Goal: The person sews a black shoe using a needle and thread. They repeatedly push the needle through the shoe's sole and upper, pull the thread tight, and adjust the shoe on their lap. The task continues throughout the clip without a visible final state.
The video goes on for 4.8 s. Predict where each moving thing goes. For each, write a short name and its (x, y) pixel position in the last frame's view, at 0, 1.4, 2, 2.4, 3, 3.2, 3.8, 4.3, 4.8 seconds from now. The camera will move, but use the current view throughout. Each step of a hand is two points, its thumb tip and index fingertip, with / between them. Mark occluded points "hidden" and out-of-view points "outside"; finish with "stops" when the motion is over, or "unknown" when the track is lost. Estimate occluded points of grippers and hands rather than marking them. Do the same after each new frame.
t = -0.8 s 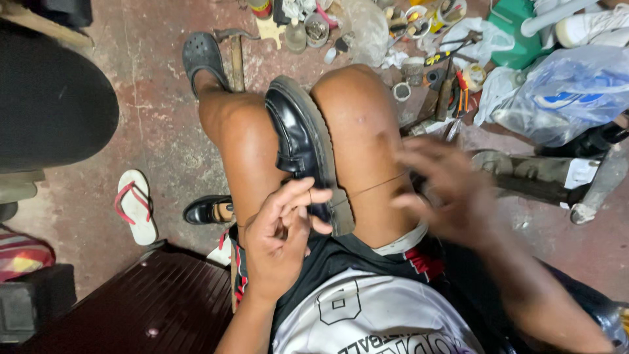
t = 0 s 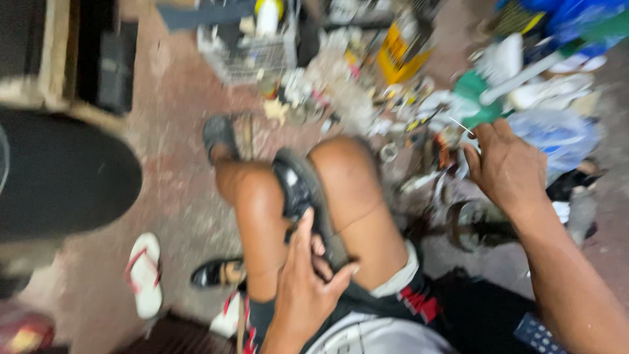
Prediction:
sewing awl with brass-colored handle: (472, 133) (353, 252) (358, 248) (354, 249) (346, 251) (350, 251) (361, 251) (367, 240) (372, 229)
dark sewing thread: (356, 220) (362, 211) (375, 217) (361, 213) (367, 208) (352, 227) (360, 223) (367, 220) (262, 250)
left hand: (350, 265)/(305, 212) (281, 270)/(279, 258) (288, 267)/(282, 270) (305, 260)/(297, 259) (297, 261)/(289, 267) (318, 258)/(308, 255) (319, 250)/(309, 259) (316, 251)/(313, 245) (240, 267)/(240, 264)
right hand: (458, 153)/(464, 146) (337, 277)/(335, 212) (354, 254)/(359, 246) (310, 232)/(320, 243) (341, 219)/(340, 229) (392, 214)/(376, 213) (353, 250)/(340, 237) (341, 257)/(330, 239) (359, 237)/(360, 232)

